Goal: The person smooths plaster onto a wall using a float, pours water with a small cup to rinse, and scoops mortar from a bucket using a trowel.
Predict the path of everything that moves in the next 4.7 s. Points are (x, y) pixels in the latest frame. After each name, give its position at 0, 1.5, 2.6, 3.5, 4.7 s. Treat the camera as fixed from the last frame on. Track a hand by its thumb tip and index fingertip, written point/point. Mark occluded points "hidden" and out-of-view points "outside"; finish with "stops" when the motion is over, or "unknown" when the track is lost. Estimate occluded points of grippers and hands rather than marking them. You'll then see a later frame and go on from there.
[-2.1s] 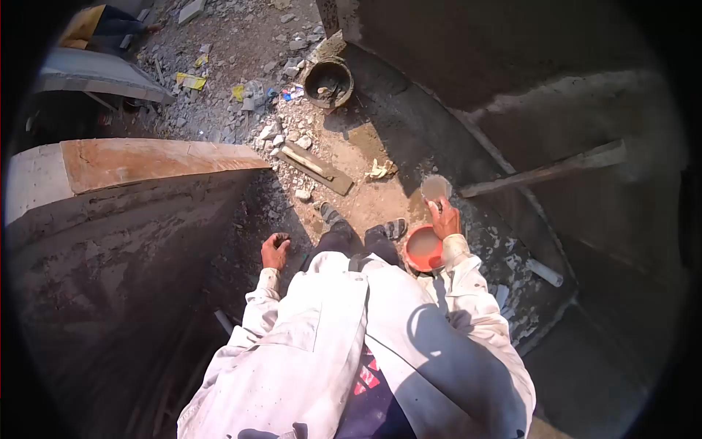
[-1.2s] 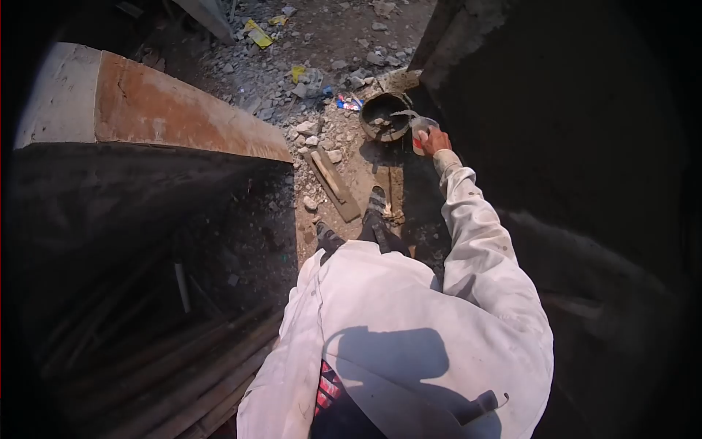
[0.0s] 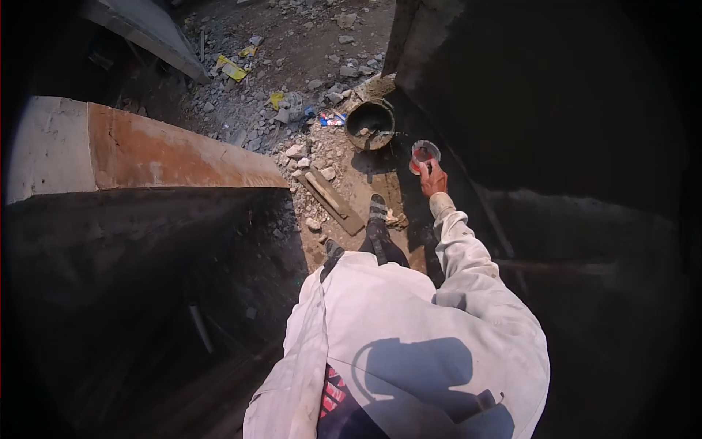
left hand: (300, 300)/(298, 297) (274, 240)/(275, 234) (271, 40)/(274, 40) (275, 2)/(275, 5) (353, 96)/(356, 94)
right hand: (421, 163)/(426, 164) (410, 256)/(414, 255) (383, 172)/(385, 179) (280, 103)/(279, 109) (361, 131)/(368, 136)

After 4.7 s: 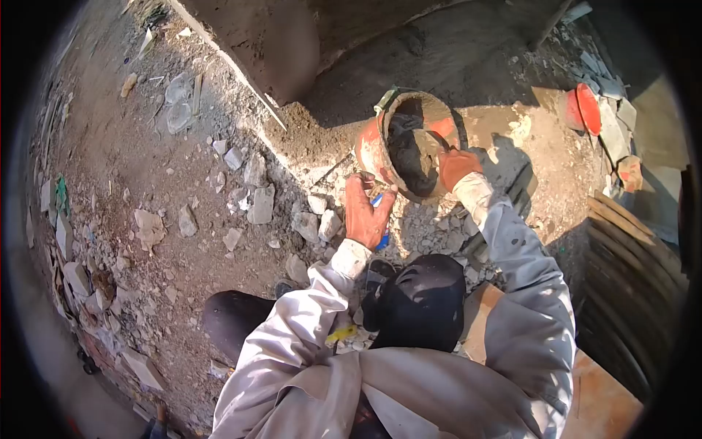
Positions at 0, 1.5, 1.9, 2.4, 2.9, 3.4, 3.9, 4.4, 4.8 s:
mortar-coated orange bucket: (408, 146) (336, 192) (327, 192) (326, 190) (322, 192) (310, 202) (315, 202) (327, 209) (326, 213)
wooden-handled trowel: (432, 138) (379, 175) (345, 221) (336, 213) (361, 181) (306, 213) (332, 219) (333, 230) (362, 221)
left hand: (391, 190)/(370, 182) (318, 221)/(299, 194) (305, 225)/(288, 203) (297, 230)/(283, 207) (290, 227)/(279, 215) (279, 236)/(270, 223) (283, 235)/(275, 227) (303, 246)/(298, 237) (297, 243)/(291, 238)
right hand: (439, 167)/(446, 153) (382, 187)/(389, 178) (356, 236)/(355, 224) (346, 228)/(348, 210) (365, 203)/(373, 187) (316, 207)/(322, 229) (343, 236)/(349, 219) (339, 238)/(338, 222) (362, 240)/(374, 228)

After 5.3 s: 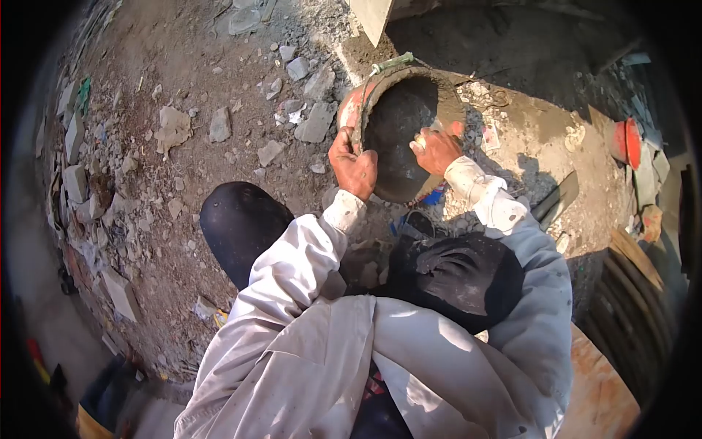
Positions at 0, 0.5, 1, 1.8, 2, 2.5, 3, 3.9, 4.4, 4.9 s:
mortar-coated orange bucket: (401, 130) (401, 126) (406, 123) (410, 125) (408, 129) (395, 117) (382, 112) (396, 125) (409, 137) (417, 139)
wooden-handled trowel: (420, 139) (431, 117) (420, 127) (421, 151) (416, 133) (426, 127) (390, 135) (413, 124) (428, 183) (461, 163)
left hand: (367, 148)/(362, 139) (363, 148)/(359, 136) (362, 145)/(358, 128) (367, 131)/(365, 100) (357, 126)/(363, 111) (340, 114)/(345, 99) (333, 114)/(334, 108) (356, 129)/(356, 104) (380, 145)/(382, 114) (367, 146)/(370, 121)
right hand: (417, 146)/(426, 138) (439, 155)/(447, 150) (425, 139)/(429, 155) (426, 170)/(430, 162) (421, 147)/(423, 139) (434, 151)/(444, 149) (409, 160)/(400, 139) (413, 148)/(421, 135) (416, 186)/(419, 190) (468, 192)/(463, 190)

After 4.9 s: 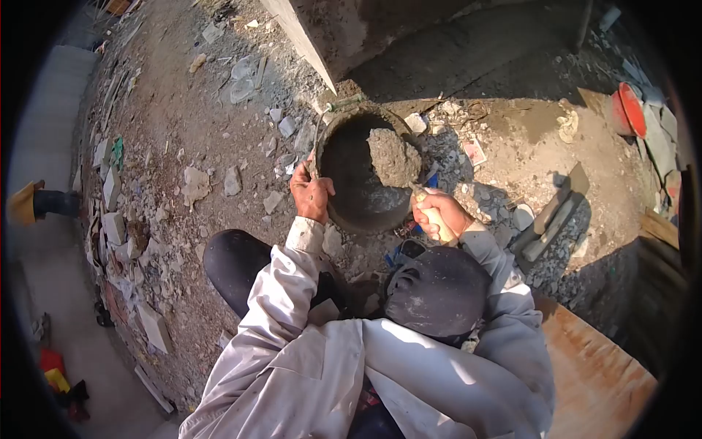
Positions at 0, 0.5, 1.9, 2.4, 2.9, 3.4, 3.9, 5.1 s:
mortar-coated orange bucket: (369, 167) (364, 164) (375, 158) (359, 153) (377, 165) (369, 163) (355, 157) (367, 166)
wooden-handled trowel: (409, 179) (620, 196) (567, 107) outside (399, 192) (468, 160) (467, 50) (575, 159)
left hand: (325, 182)/(322, 160) (314, 178)/(313, 163) (328, 178)/(325, 163) (328, 180)/(323, 158) (340, 189)/(337, 165) (326, 182)/(324, 162) (311, 179)/(309, 159) (321, 186)/(317, 162)
right hand: (422, 205)/(418, 205) (595, 180)/(604, 171) (538, 167)/(532, 136) outside (395, 204)/(397, 205) (472, 201)/(462, 188) (435, 63)/(450, 59) (544, 155)/(549, 152)

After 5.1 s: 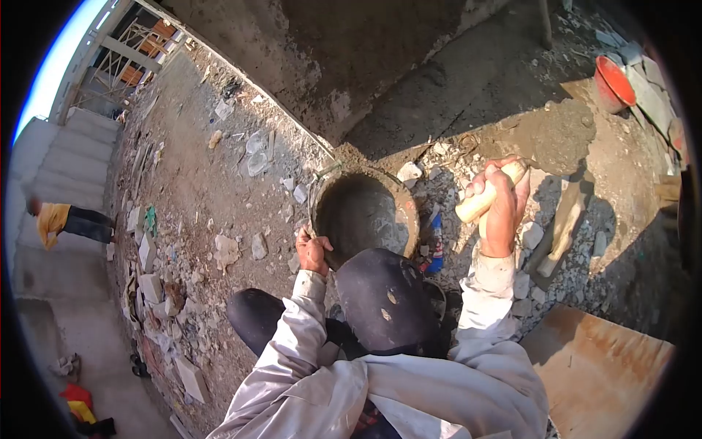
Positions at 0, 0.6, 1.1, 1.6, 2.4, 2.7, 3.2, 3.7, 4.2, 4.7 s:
wooden-handled trowel: (529, 160) (401, 205) (404, 240) (534, 129) (398, 251) (418, 215) (516, 80) (410, 222) (409, 229) (530, 97)
left hand: (326, 243)/(320, 223) (332, 244)/(328, 223) (340, 246)/(332, 225) (327, 239)/(323, 217) (336, 244)/(336, 228) (324, 238)/(321, 222) (320, 238)/(315, 222) (335, 243)/(331, 225) (327, 239)/(325, 224) (319, 242)/(315, 223)
right hand: (494, 170)/(501, 164) (408, 235)/(411, 233) (421, 260)/(411, 257) (500, 117)/(507, 120) (403, 259)/(404, 262) (439, 239)/(429, 235) (472, 62)/(484, 67) (409, 251)/(416, 247) (424, 250)/(416, 250) (492, 76)/(500, 78)

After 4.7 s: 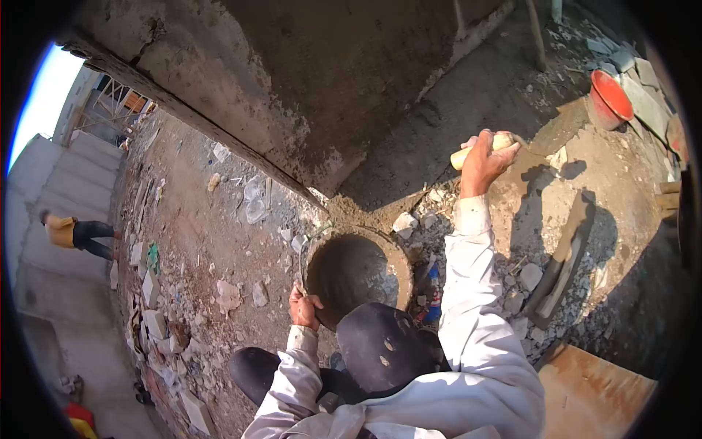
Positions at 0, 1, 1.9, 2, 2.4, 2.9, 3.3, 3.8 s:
mortar-coated orange bucket: (356, 275) (370, 278) (361, 275) (362, 274) (379, 273) (363, 275) (357, 270) (398, 268)
wooden-handled trowel: (526, 151) (387, 304) (394, 183) (398, 241) (410, 304) (485, 177) (455, 57) (444, 254)
left hand: (315, 302)/(311, 284) (336, 304)/(333, 285) (318, 296)/(315, 276) (318, 298)/(315, 279) (345, 303)/(345, 286) (319, 294)/(318, 280) (316, 296)/(316, 279) (361, 277)/(365, 255)
right hand: (486, 131)/(495, 132) (402, 319)/(398, 320) (406, 217)/(406, 197) (410, 271)/(411, 257) (404, 312)/(401, 315) (481, 227)/(476, 215) (416, 58)/(433, 61) (447, 297)/(452, 285)

